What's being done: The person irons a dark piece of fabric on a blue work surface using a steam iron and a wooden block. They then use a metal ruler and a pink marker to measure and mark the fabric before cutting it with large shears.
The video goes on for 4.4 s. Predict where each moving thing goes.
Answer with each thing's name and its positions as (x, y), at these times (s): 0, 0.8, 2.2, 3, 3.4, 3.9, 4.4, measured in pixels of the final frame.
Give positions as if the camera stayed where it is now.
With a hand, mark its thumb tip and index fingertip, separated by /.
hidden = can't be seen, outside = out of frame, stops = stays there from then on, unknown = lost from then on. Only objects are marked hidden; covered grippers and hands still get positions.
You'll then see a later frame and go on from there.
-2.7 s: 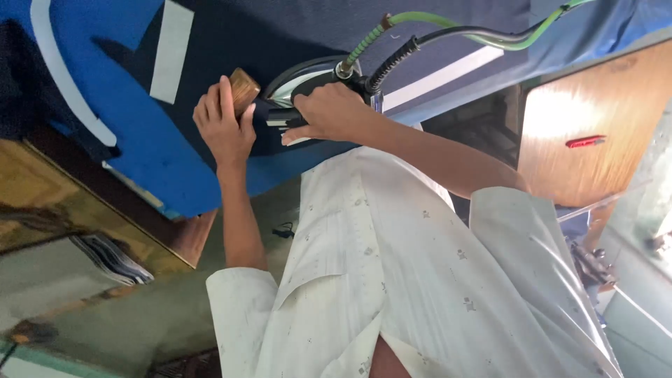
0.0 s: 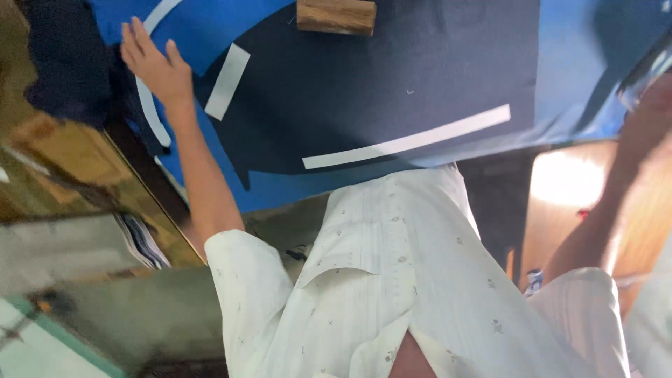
steam iron: (649, 73) hidden hidden hidden hidden hidden outside
long curved white strip: (141, 76) (215, 121) (453, 110) (443, 118) (440, 120) (432, 119) (442, 113)
left hand: (165, 35)/(135, 18) (214, 121)/(212, 109) (361, 142)/(346, 124) (372, 144)/(367, 128) (402, 153)/(401, 131) (409, 152)/(404, 128) (414, 149)/(411, 126)
right hand: (638, 99)/(637, 101) (324, 194)/(318, 177) (473, 114)/(500, 99) (457, 116)/(464, 95) (457, 120)/(466, 98) (454, 126)/(466, 103) (454, 126)/(463, 103)

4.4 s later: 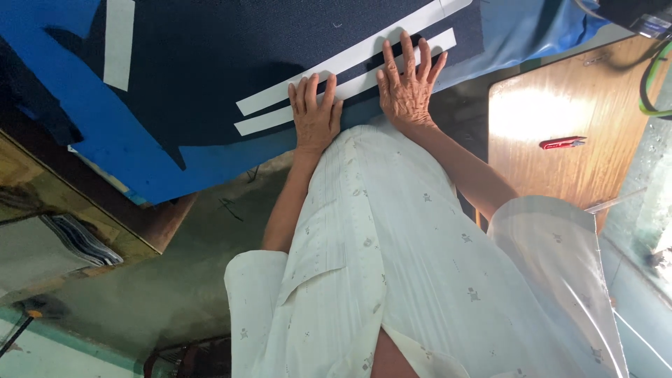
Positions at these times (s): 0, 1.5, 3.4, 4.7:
steam iron: (636, 15) (636, 15) hidden (387, 53)
long curved white strip: (355, 55) (354, 53) (348, 51) (285, 97)
left hand: (340, 102)/(332, 77) (364, 85)/(357, 61) (366, 85)/(363, 60) (324, 106)/(314, 91)

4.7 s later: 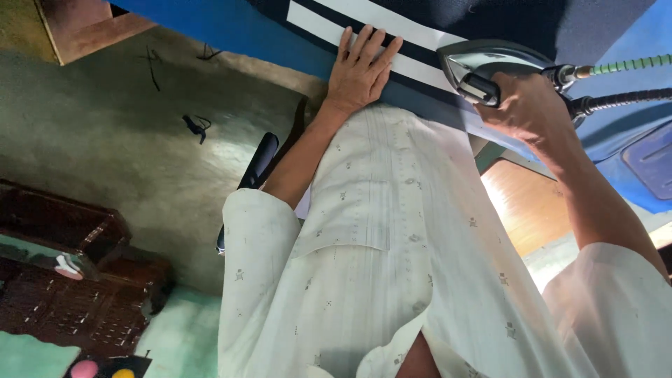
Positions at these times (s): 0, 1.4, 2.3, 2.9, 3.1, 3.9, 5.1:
steam iron: (498, 73) (499, 71) (496, 70) (496, 71) (495, 71) (480, 65) (477, 61)
left hand: (391, 63)/(400, 43) (390, 57)/(400, 37) (390, 58)/(399, 36) (390, 58)/(399, 36) (390, 58)/(399, 37) (386, 54)/(395, 32) (365, 44)/(369, 20)
right hand: (478, 100)/(494, 97) (476, 100)/(492, 97) (476, 101)/(493, 96) (477, 99)/(493, 96) (474, 100)/(492, 95) (461, 93)/(480, 92) (461, 89)/(477, 85)

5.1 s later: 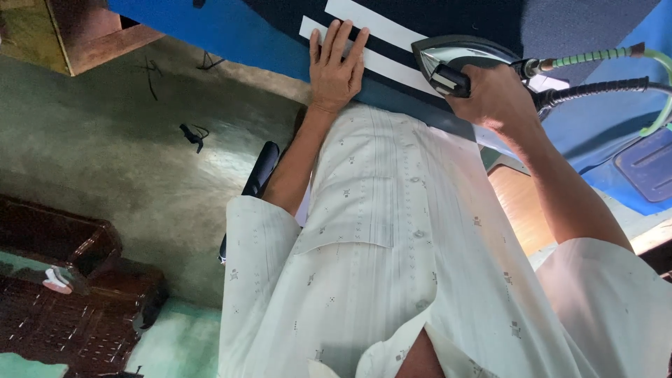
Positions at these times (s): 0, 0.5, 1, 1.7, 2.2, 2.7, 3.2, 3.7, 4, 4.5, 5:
steam iron: (469, 68) (468, 69) (469, 69) (468, 68) (466, 64) (449, 52) (450, 46) (433, 55) (433, 56) (433, 55) (414, 46)
left hand: (362, 52)/(366, 29) (361, 52)/(366, 30) (360, 51)/(366, 29) (360, 52)/(366, 28) (355, 48)/(359, 20) (354, 46)/(358, 15) (340, 38)/(343, 9) (329, 42)/(331, 14) (327, 40)/(329, 13) (321, 36)/(326, 10) (316, 23)/(325, 4)
right hand: (454, 95)/(469, 91) (454, 95)/(470, 93) (452, 95)/(464, 92) (449, 93)/(467, 92) (448, 92)/(464, 91) (422, 87)/(439, 73) (423, 81)/(437, 70) (416, 84)/(433, 80) (414, 84)/(429, 78) (415, 85)/(429, 78) (392, 75)/(408, 67)

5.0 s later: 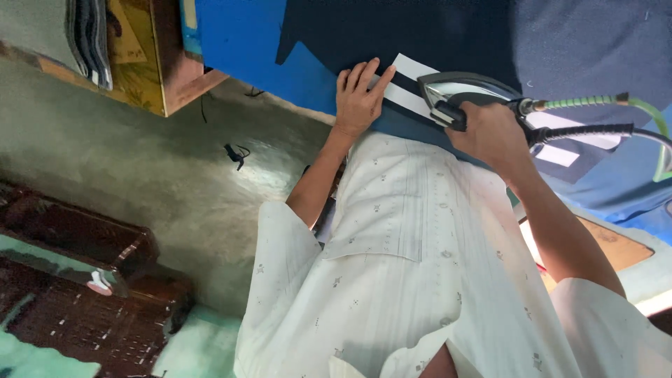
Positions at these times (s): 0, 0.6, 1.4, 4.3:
steam iron: (472, 103) (470, 95) (471, 92) (420, 50)
left hand: (381, 80)/(393, 66) (395, 70)/(398, 61) (407, 56)/(392, 56) (381, 8)/outside
right hand: (451, 127)/(465, 120) (444, 127)/(459, 116) (440, 122)/(451, 110) (391, 73)/(405, 52)

